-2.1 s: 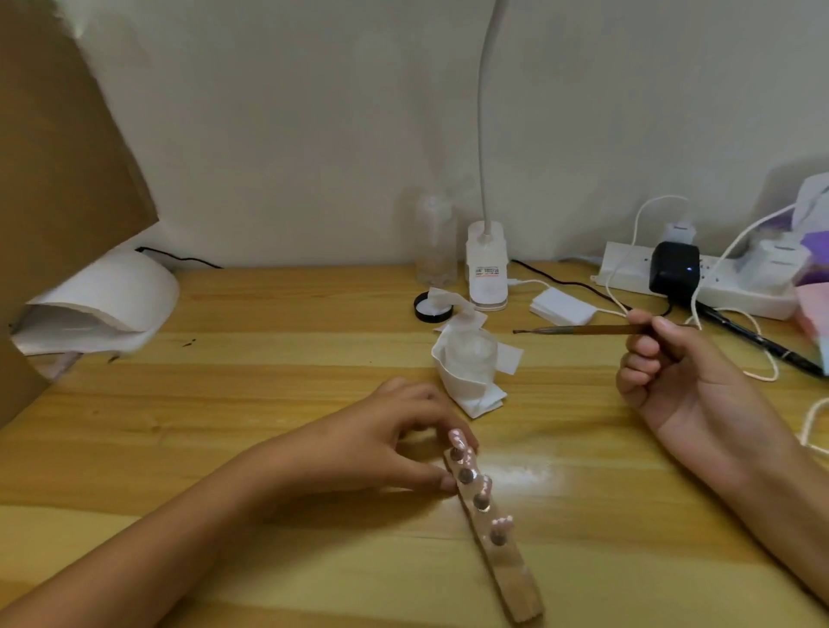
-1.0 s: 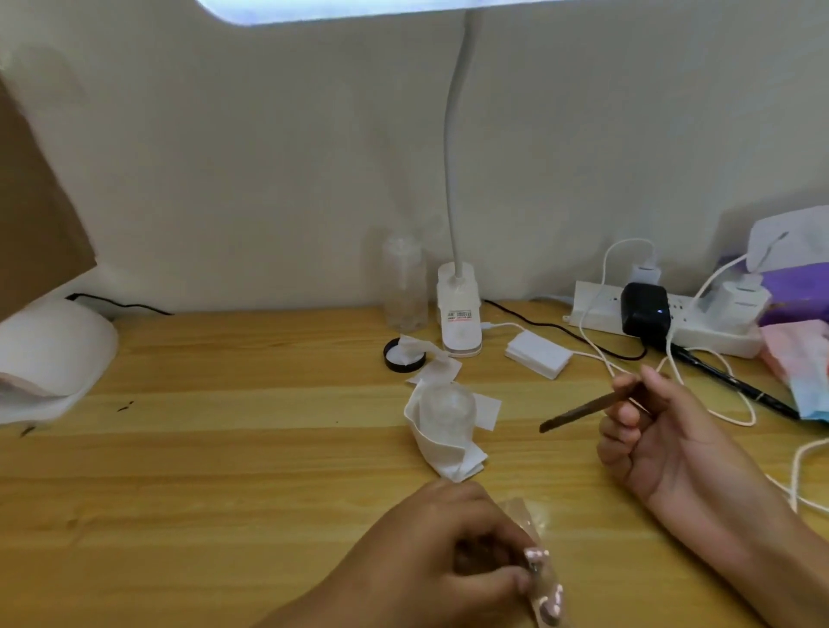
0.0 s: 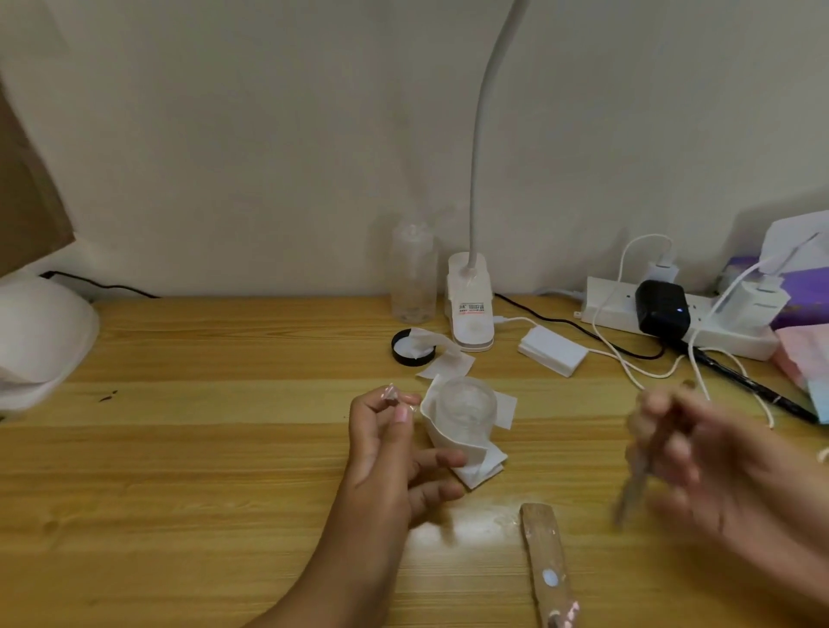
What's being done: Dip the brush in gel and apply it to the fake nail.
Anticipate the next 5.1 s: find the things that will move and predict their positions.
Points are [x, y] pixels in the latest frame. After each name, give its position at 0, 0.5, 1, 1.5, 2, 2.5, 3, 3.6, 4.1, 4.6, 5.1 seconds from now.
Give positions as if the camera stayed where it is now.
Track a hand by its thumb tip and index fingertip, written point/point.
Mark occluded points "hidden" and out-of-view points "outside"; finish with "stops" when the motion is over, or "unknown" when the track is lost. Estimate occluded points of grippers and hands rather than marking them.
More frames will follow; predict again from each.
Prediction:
brown-handled nail brush: [652, 453] [527, 348] [584, 415] [590, 415] [635, 388] [661, 411] [651, 437] [653, 444] [650, 443] [655, 441] [640, 443]
pink dotted fake nail on a metal stand: [391, 395] [405, 388] [422, 393] [419, 393] [418, 387] [504, 464] [511, 474] stops
left hand: [405, 409]/[420, 397] [415, 391]/[433, 395] [430, 401]/[445, 401] [429, 393]/[450, 392] [426, 394]/[445, 387] [504, 488]/[507, 476] [508, 501]/[515, 485] [510, 494]/[513, 481] [514, 503]/[510, 493] [522, 506]/[510, 495] [515, 503]/[519, 485]
right hand: [684, 402]/[623, 399] [592, 331]/[567, 336] [595, 402]/[562, 398] [594, 402]/[568, 405] [660, 364]/[629, 375] [679, 409]/[672, 405] [666, 432]/[650, 437] [661, 433]/[648, 442] [663, 440]/[648, 447] [668, 436]/[641, 434] [652, 417]/[644, 445]

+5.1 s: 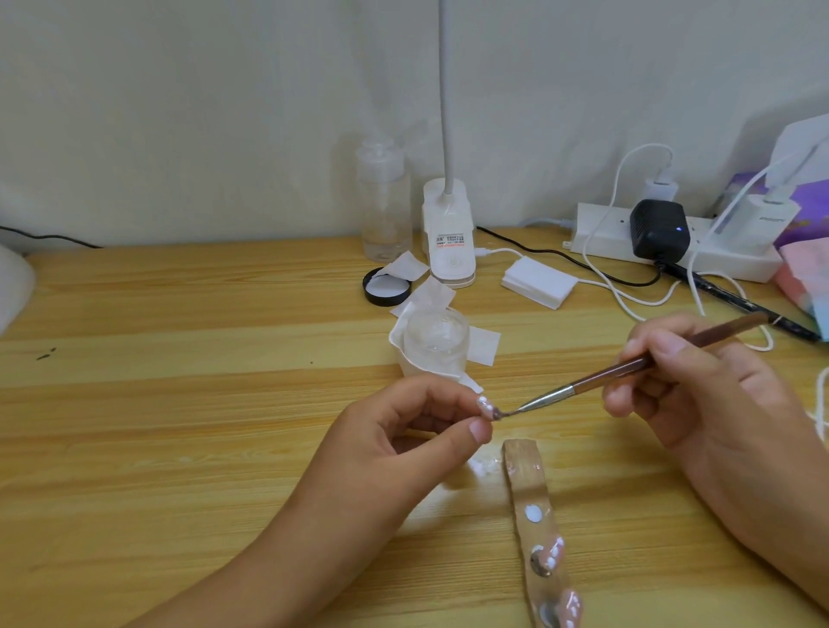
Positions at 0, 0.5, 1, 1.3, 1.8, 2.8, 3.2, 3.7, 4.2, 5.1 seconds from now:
brown-handled nail brush: [635, 365] [635, 339] [629, 340] [637, 343] [636, 345] [622, 356] [618, 355] [649, 334] [650, 331] [657, 328]
pink dotted fake nail on a metal stand: [487, 407] [493, 414] [497, 422] [491, 404] [492, 410] [491, 408] [484, 404] [492, 405] [546, 498] [541, 500]
pink dotted fake nail on a metal stand: [553, 553] [553, 553] [553, 553] [553, 553] [553, 553] [553, 553] [553, 553] [553, 553] [553, 553] [415, 382]
left hand: [492, 437]/[498, 419] [486, 437]/[494, 421] [492, 444]/[499, 427] [493, 439]/[494, 417] [490, 439]/[486, 433] [494, 441]/[493, 423] [489, 439]/[489, 421] [504, 440]/[493, 416] [558, 525]/[550, 504] [444, 432]/[447, 413]
right hand: [650, 336]/[640, 366] [693, 315]/[631, 313] [684, 323]/[628, 322] [686, 333]/[652, 319] [694, 327]/[656, 323] [683, 335]/[640, 338] [649, 336]/[631, 340] [686, 300]/[664, 320] [678, 307]/[663, 321] [688, 321]/[677, 316]

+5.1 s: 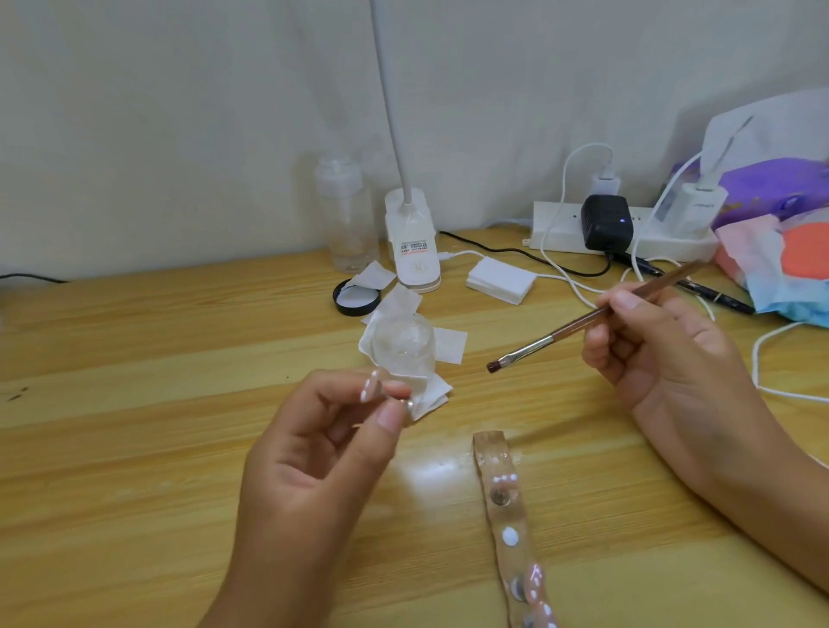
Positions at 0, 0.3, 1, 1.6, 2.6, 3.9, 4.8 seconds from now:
brown-handled nail brush: [596, 316] [588, 329] [587, 329] [575, 348] [585, 352] [593, 362] [582, 361]
pink dotted fake nail on a metal stand: [372, 386] [450, 402] [462, 412] [460, 418] [458, 415] [478, 431] [469, 422]
left hand: [402, 429]/[404, 412] [453, 440]/[456, 414] [464, 454]/[459, 436] [461, 451]/[473, 431] [464, 449]/[458, 444] [475, 454]/[477, 447] [467, 440]/[480, 425]
right hand: [622, 307]/[611, 303] [602, 316]/[600, 314] [601, 313]/[597, 315] [597, 336]/[581, 339] [604, 354]/[589, 351] [615, 342]/[597, 360] [600, 335]/[586, 354]

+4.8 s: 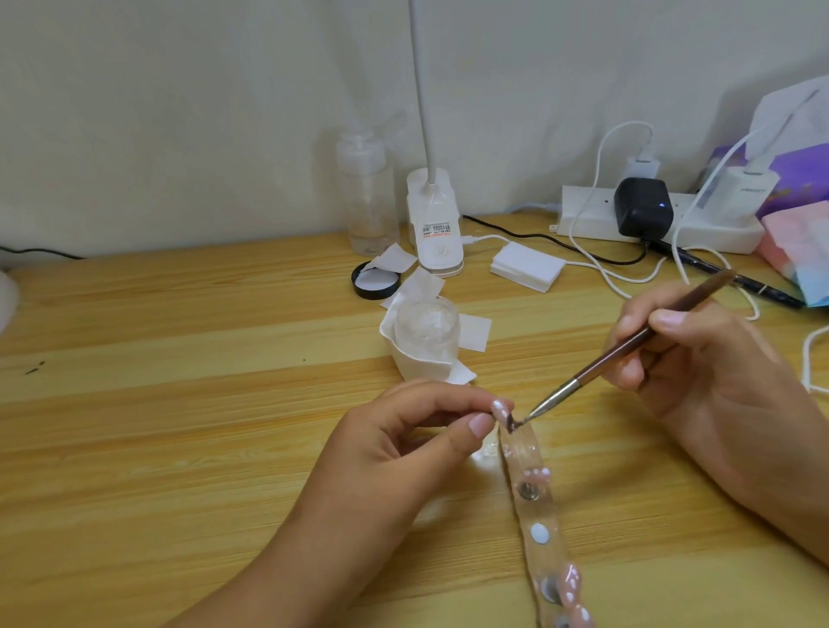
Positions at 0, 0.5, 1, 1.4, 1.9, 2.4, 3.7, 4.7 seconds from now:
brown-handled nail brush: [624, 350] [625, 326] [632, 360] [636, 342] [644, 321] [640, 321] [618, 238] [633, 258]
pink dotted fake nail on a metal stand: [500, 410] [496, 403] [495, 396] [492, 397] [473, 384] [567, 515] [551, 521] [551, 521]
pink dotted fake nail on a metal stand: [570, 583] [570, 583] [570, 583] [570, 583] [570, 583] [570, 583] [365, 327] [357, 328]
left hand: [499, 429]/[513, 414] [489, 421]/[514, 411] [493, 427]/[511, 408] [499, 436]/[493, 424] [498, 426]/[483, 397] [564, 543]/[549, 525] [379, 348]/[379, 339] [369, 354]/[381, 333]
right hand: [645, 323]/[631, 342] [656, 306]/[641, 316] [660, 325]/[644, 347] [672, 329]/[649, 337] [672, 310]/[657, 313] [668, 304]/[659, 308] [631, 218]/[565, 230] [641, 251]/[592, 252]

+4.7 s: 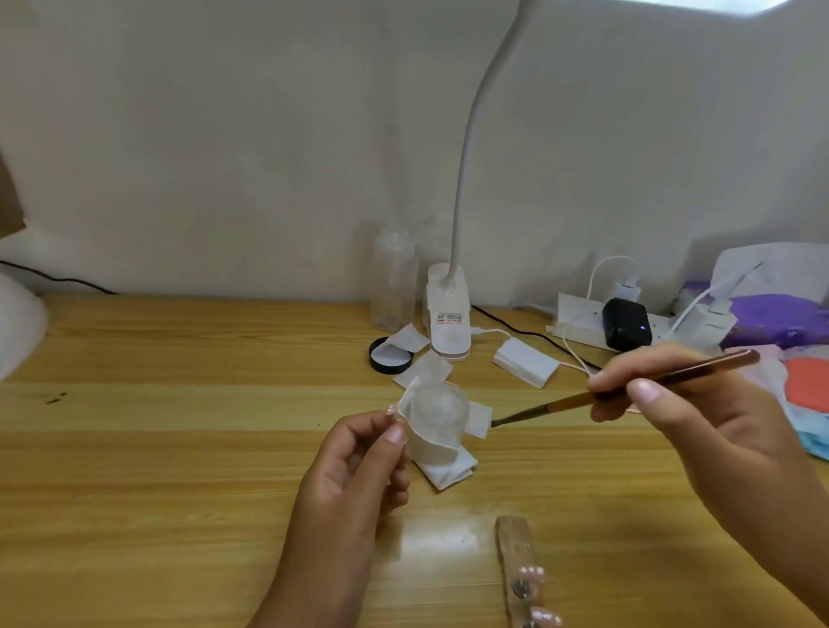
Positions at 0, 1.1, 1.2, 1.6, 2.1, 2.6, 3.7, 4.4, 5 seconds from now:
brown-handled nail brush: [626, 391] [597, 432] [593, 439] [587, 440] [597, 435] [592, 442] [595, 437] [598, 439] [595, 408]
pink dotted fake nail on a metal stand: [392, 412] [477, 463] [479, 467] [480, 468] [478, 467] [477, 470] [487, 472] [499, 496] [495, 477]
left hand: [402, 438]/[409, 417] [474, 493]/[477, 471] [491, 477]/[480, 474] [485, 509]/[477, 488] [483, 515]/[481, 486] [483, 518]/[478, 497] [480, 511]/[493, 491] [484, 524]/[496, 505] [508, 522]/[493, 486]
right hand: [632, 386]/[594, 380] [619, 433]/[599, 419] [619, 450]/[594, 430] [608, 443]/[591, 440] [621, 438]/[603, 431] [611, 446]/[592, 441] [614, 423]/[605, 432] [615, 428]/[607, 436] [625, 416]/[608, 399]

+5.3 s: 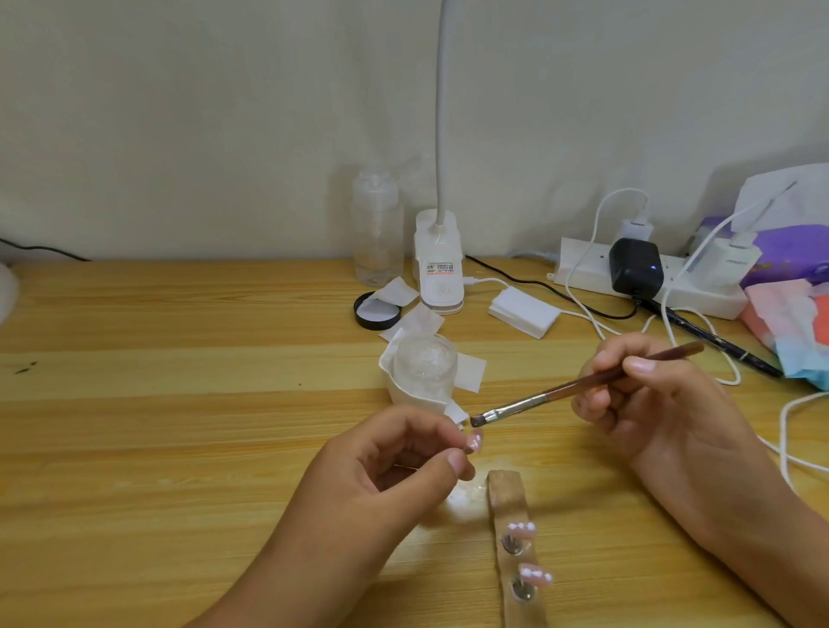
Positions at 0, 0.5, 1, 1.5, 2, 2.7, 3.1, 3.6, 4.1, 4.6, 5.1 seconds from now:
brown-handled nail brush: [587, 383] [588, 388] [585, 390] [587, 390] [588, 396] [587, 395] [588, 394] [603, 361] [598, 383] [592, 393] [593, 383]
right hand: [623, 372]/[605, 376] [616, 377]/[603, 381] [613, 378]/[600, 385] [612, 376]/[600, 382] [615, 376]/[602, 385] [613, 375]/[605, 386] [615, 374]/[609, 383] [630, 350]/[611, 351] [646, 380]/[617, 378] [619, 389]/[605, 399] [632, 345]/[606, 372]

